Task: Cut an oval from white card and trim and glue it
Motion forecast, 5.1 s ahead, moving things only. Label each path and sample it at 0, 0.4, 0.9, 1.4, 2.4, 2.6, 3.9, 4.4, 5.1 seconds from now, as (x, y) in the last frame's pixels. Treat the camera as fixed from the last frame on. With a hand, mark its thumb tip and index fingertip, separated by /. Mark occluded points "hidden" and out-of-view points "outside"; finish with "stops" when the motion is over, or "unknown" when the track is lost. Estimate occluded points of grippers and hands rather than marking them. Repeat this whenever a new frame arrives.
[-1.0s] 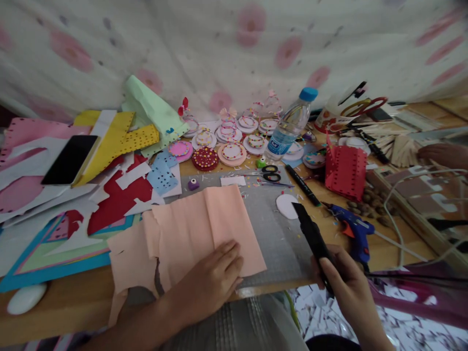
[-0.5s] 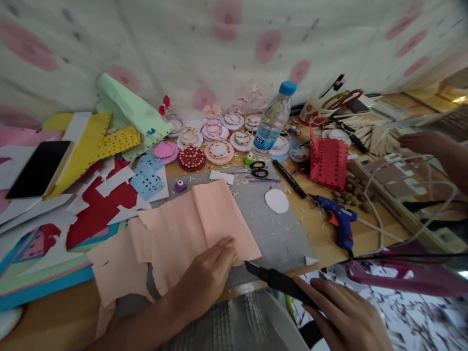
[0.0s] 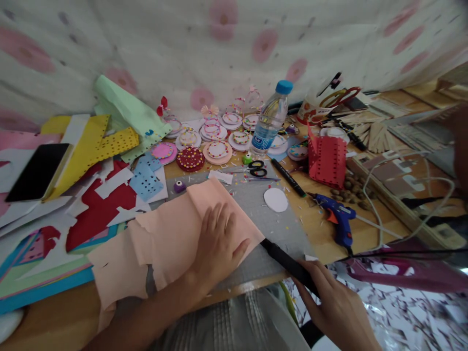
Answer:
black utility knife: (289, 263) (291, 259) (295, 260) (293, 278) (329, 244) (328, 245) (146, 172) (145, 176) (145, 176)
peach crepe paper sheet: (183, 231) (181, 232) (181, 233) (177, 240) (178, 241) (178, 242) (184, 253) stops
black-handled scissors: (252, 169) (252, 169) (252, 169) (252, 169) (252, 169) (252, 169) (252, 169) (252, 169) (261, 174)
left hand: (247, 240)/(236, 219) (249, 240)/(238, 207) (247, 246)/(238, 210) (261, 250)/(237, 208) (260, 251)/(238, 206) (262, 258)/(237, 208) unknown
right hand: (297, 279)/(296, 264) (295, 267)/(294, 250) (305, 273)/(301, 255) (304, 291)/(299, 267) (331, 257)/(333, 241) (331, 255)/(337, 242) (132, 178)/(139, 171) (283, 197)/(272, 198) (266, 177)/(265, 171)

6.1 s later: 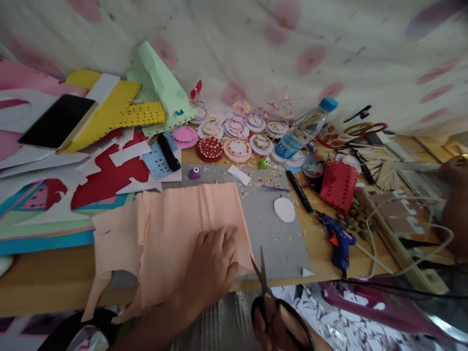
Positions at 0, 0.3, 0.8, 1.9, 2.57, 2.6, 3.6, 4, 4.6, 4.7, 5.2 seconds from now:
peach crepe paper sheet: (180, 237) (179, 236) (179, 236) (180, 239) (181, 241) (181, 241) (184, 243) (188, 242) (193, 241) (193, 241) (197, 238)
black-handled scissors: (266, 294) (260, 274) (261, 274) (262, 257) (262, 252) (262, 252) (261, 234) (260, 227) (260, 208) (258, 208) (269, 194)
left hand: (231, 259)/(240, 231) (231, 264)/(242, 230) (237, 261)/(240, 228) (244, 273)/(245, 233) (244, 264)/(250, 239) (244, 265)/(250, 240) (247, 271)/(252, 245) (246, 273)/(254, 247) (250, 275)/(256, 250) (250, 276)/(256, 250) (249, 277)/(257, 254)
right hand: (275, 299)/(259, 328) (265, 273)/(253, 299) (262, 273)/(259, 298) (263, 257)/(260, 279) (264, 251)/(258, 273) (263, 251)/(258, 272) (266, 235)/(262, 258) (261, 226)/(262, 245) (259, 209)/(258, 227) (258, 208)/(259, 225) (266, 194)/(268, 210)

